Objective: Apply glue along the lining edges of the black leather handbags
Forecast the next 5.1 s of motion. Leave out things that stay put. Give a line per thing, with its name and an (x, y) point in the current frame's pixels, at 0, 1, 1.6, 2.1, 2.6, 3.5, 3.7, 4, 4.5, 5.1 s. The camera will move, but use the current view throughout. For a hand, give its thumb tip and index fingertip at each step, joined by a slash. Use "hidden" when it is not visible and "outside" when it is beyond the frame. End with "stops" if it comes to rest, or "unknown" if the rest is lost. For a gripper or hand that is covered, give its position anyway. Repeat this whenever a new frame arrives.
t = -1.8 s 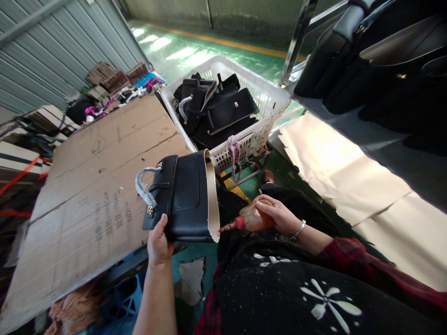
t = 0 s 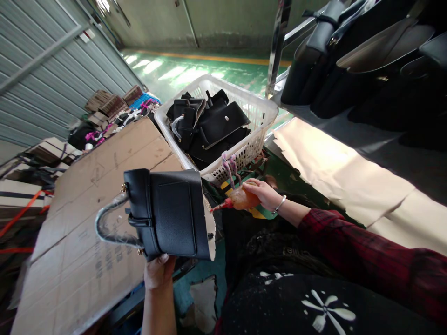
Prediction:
black leather handbag with wrapped handle: (170, 214) (173, 213) (173, 213) (173, 212) (173, 212) (176, 213) (177, 213) (179, 213) (184, 215) (179, 221)
glue bottle with red nozzle: (242, 199) (248, 211) (243, 202) (249, 204) (249, 214) (254, 221) (252, 218) (255, 231) (255, 245) (236, 238)
left hand: (167, 250)/(159, 235) (169, 249)/(160, 232) (169, 249)/(160, 231) (169, 249)/(161, 233) (170, 248)/(162, 232) (172, 249)/(162, 231) (173, 248)/(162, 230) (173, 249)/(162, 230) (182, 245)/(174, 236) (152, 292)/(163, 275)
right hand: (242, 184)/(244, 187) (244, 196)/(247, 199) (245, 189)/(246, 191) (249, 191)/(251, 193) (248, 199)/(249, 202) (253, 205)/(254, 207) (251, 203)/(253, 206) (253, 213)/(253, 217) (255, 224)/(239, 219) (241, 218)/(229, 212)

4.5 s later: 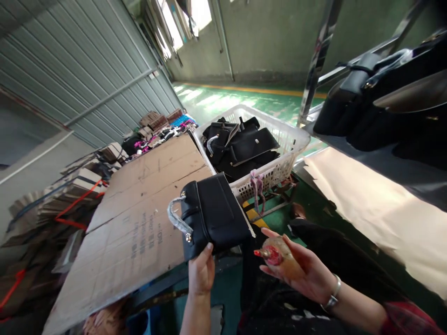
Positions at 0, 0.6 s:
glue bottle with red nozzle: (281, 259) (262, 246)
left hand: (210, 241)/(203, 233) (185, 271)/(192, 264)
right hand: (282, 237)/(265, 231) (269, 227)/(256, 221)

